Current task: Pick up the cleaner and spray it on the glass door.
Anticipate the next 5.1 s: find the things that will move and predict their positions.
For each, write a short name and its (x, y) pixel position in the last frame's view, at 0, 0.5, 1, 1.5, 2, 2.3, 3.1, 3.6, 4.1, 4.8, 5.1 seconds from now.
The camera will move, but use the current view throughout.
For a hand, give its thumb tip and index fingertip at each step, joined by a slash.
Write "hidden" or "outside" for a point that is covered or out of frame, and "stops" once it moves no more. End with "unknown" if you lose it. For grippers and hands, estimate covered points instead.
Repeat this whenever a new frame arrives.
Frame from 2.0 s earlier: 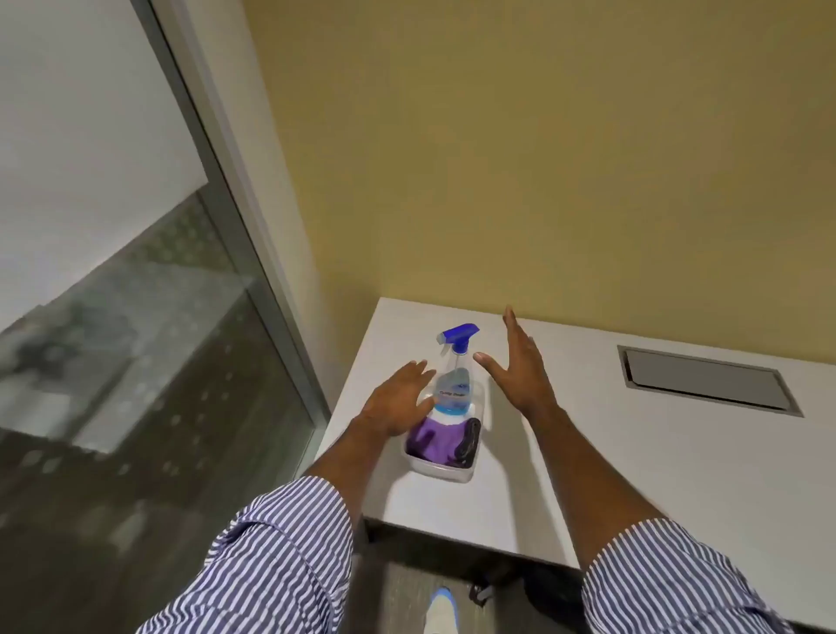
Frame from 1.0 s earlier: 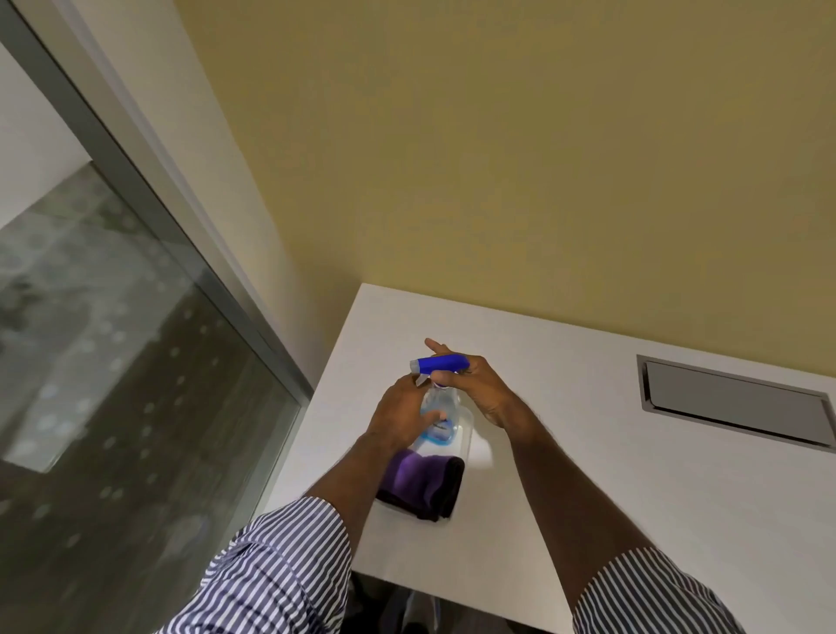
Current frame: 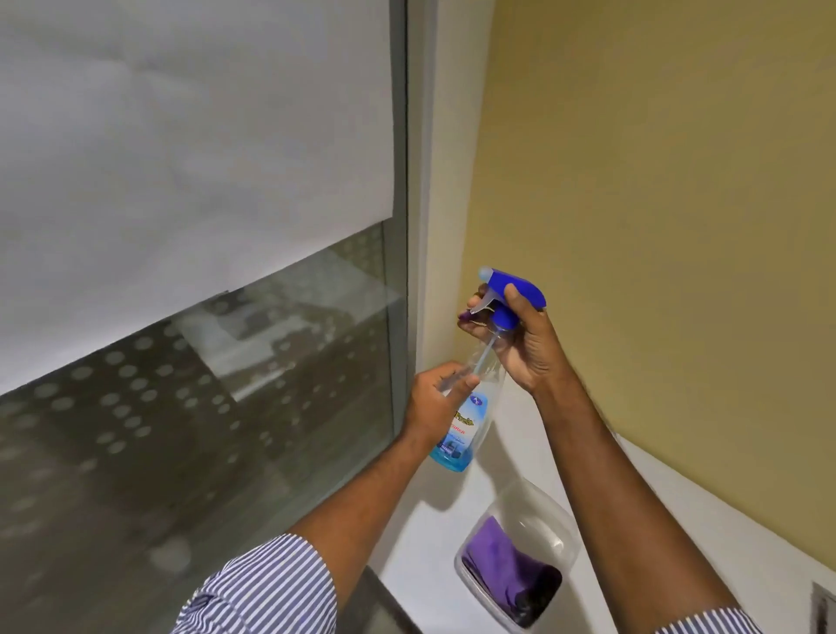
clear spray bottle with blue nozzle: (481, 379) (266, 406) outside hidden hidden hidden hidden hidden hidden hidden hidden
left hand: (476, 371)/(477, 377) (227, 386)/(266, 388) outside unknown
right hand: (498, 287)/(476, 285) (168, 343)/(178, 354) outside unknown

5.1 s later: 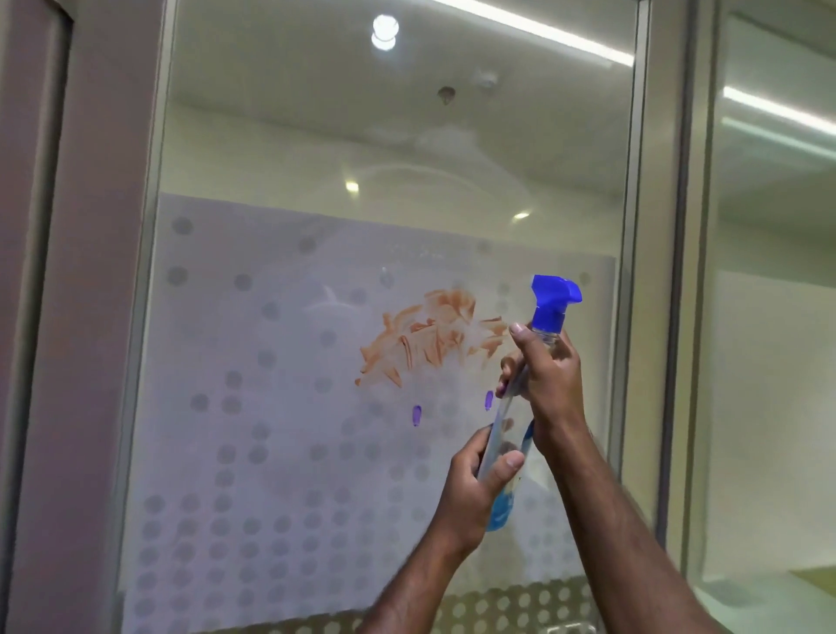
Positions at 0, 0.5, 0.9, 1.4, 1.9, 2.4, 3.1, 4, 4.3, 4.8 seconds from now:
clear spray bottle with blue nozzle: (520, 407) (589, 481) (710, 517) outside outside outside outside outside outside outside
left hand: (525, 448)/(514, 430) (604, 535)/(578, 487) (736, 577)/(705, 544) outside outside outside outside outside outside outside
right hand: (512, 325)/(518, 332) (573, 403)/(570, 391) (687, 440)/(683, 429) outside outside outside outside outside outside outside

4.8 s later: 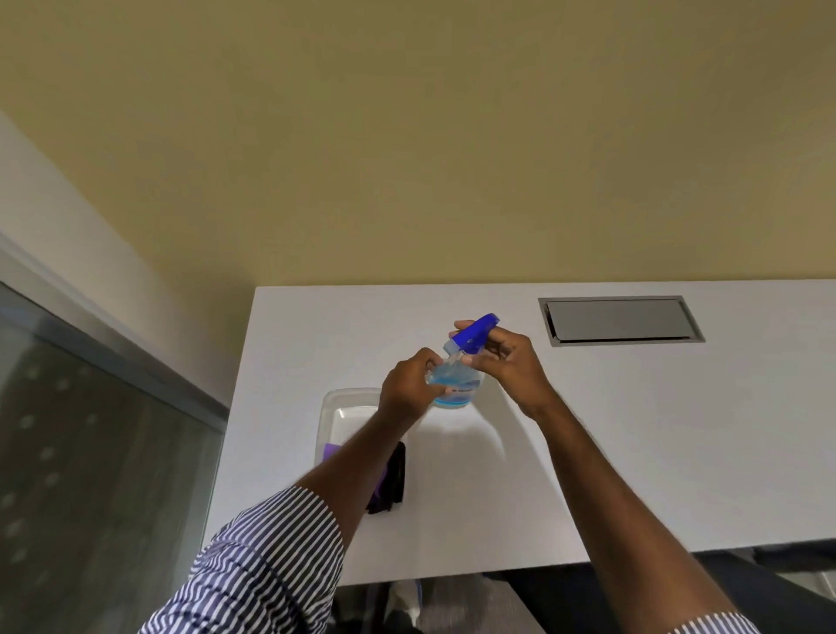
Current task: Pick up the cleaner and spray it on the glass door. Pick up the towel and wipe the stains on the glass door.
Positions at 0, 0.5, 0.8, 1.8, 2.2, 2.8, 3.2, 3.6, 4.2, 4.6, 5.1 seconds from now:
clear spray bottle with blue nozzle: (461, 370) (451, 388) (450, 386) (459, 386) stops
purple towel with black trim: (383, 480) (383, 480) (383, 480) (383, 480) (383, 480) (383, 480) (383, 480) (359, 474) (363, 461) (361, 454) (250, 518)
left hand: (451, 387)/(437, 367) (446, 400)/(428, 385) (443, 400)/(428, 383) (364, 429)/(341, 391) (333, 453)/(311, 417) (332, 462)/(316, 428) (337, 465)/(316, 430) (330, 467)/(306, 432) (332, 486)/(306, 450) (314, 463)/(294, 423) (201, 470)/(178, 413)
right hand: (465, 357)/(462, 325) (465, 379)/(457, 364) (461, 378)/(455, 360) (435, 442)/(472, 417) (372, 466)/(393, 427) (329, 462)/(326, 436) (329, 461)/(327, 450) (340, 449)/(329, 446) (369, 419)/(364, 423) (365, 396)/(362, 404) (203, 434)/(218, 438)

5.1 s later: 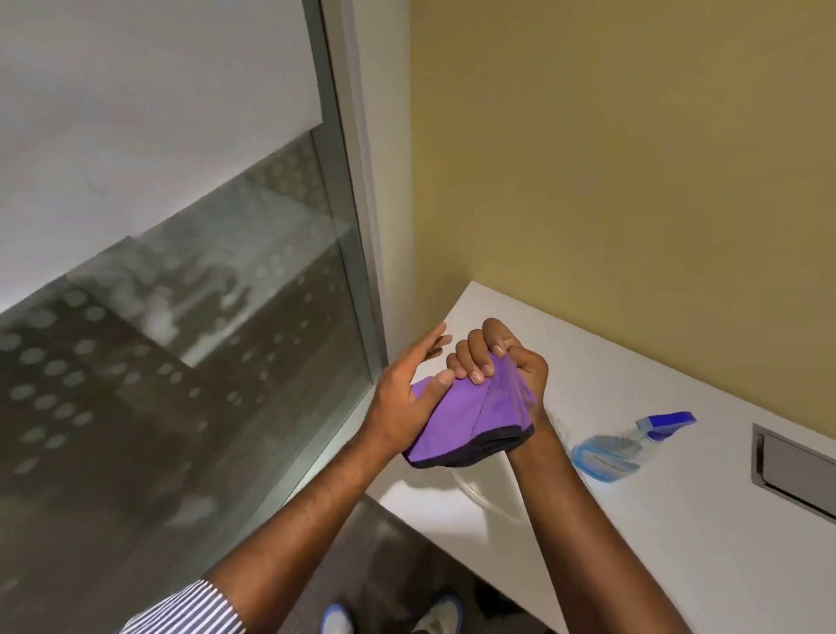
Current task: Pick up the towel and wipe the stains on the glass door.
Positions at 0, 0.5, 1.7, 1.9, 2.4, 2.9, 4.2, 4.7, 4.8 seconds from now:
purple towel with black trim: (470, 417) (196, 509) hidden hidden hidden hidden hidden hidden hidden
left hand: (453, 366)/(445, 325) (80, 461)/(123, 448) unknown
right hand: (475, 341)/(480, 350) (178, 404)/(198, 406) unknown

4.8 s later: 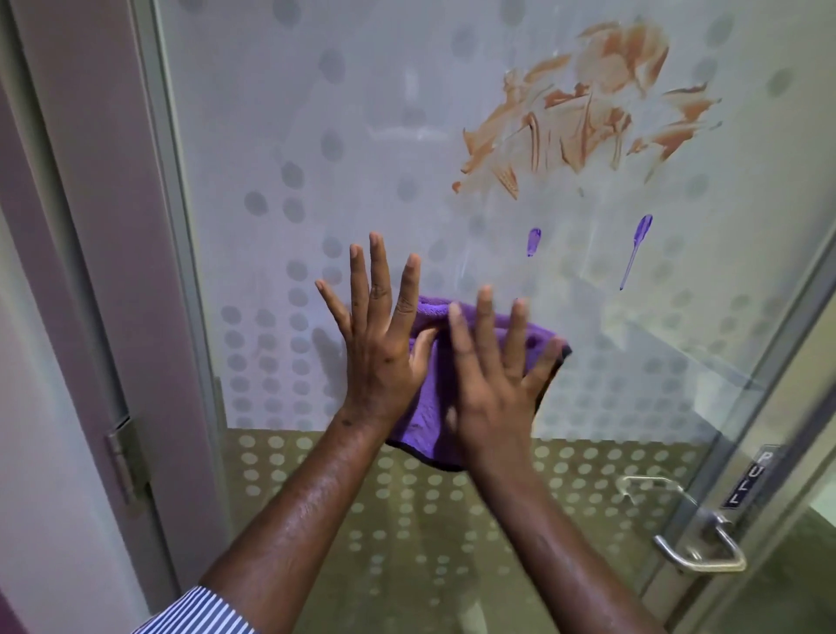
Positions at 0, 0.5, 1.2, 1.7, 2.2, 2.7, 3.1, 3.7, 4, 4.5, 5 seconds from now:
purple towel with black trim: (468, 380) (465, 384) (449, 382) (447, 372) (604, 371) (525, 302) (538, 325) (504, 290) (497, 298) (621, 285) (621, 49)
left hand: (430, 308)/(402, 246) (427, 310)/(418, 237) (439, 303)/(411, 204) (388, 242)/(364, 173) (361, 269)/(341, 203) (358, 267)/(340, 203) (359, 255)/(347, 199) (358, 211)/(341, 128) (356, 207)/(342, 120) (372, 165)/(350, 65) (365, 166)/(340, 67)
right hand: (465, 376)/(468, 302) (439, 387)/(449, 333) (384, 371)/(441, 318) (376, 363)/(394, 311) (567, 344)/(609, 306) (456, 284)/(484, 230) (470, 341)/(492, 275) (440, 279)/(447, 227) (417, 323)/(441, 241) (580, 277)/(605, 219) (562, 14)/outside

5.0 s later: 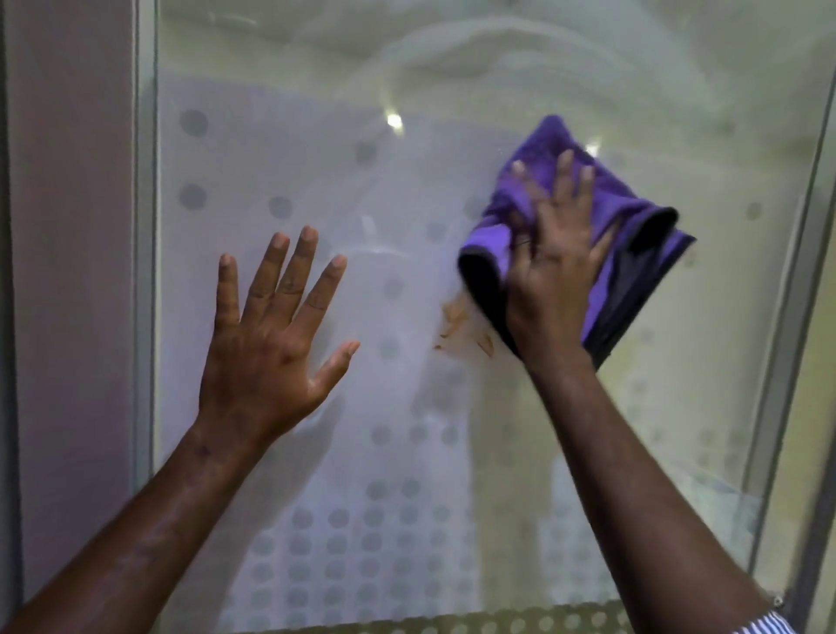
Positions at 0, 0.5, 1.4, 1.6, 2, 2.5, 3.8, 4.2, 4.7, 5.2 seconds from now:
purple towel with black trim: (568, 242) (561, 249) (595, 266) (534, 278) (568, 415) (569, 276) (478, 201) (436, 285) (502, 128) (427, 284)
left hand: (348, 333)/(328, 253) (345, 330)/(329, 253) (332, 325)/(325, 251) (333, 325)/(326, 251) (332, 324)/(325, 253) (332, 325)/(325, 252) (332, 326)/(325, 252) (328, 326)/(316, 253) (335, 338)/(304, 254) (341, 338)/(278, 248)
right hand: (517, 216)/(526, 165) (512, 242)/(534, 178) (545, 258)/(560, 205) (476, 292)/(475, 226) (513, 414)/(524, 375) (516, 286)/(522, 211) (418, 194)/(423, 127) (362, 285)/(358, 224) (434, 99)/(446, 27) (353, 319)/(330, 257)

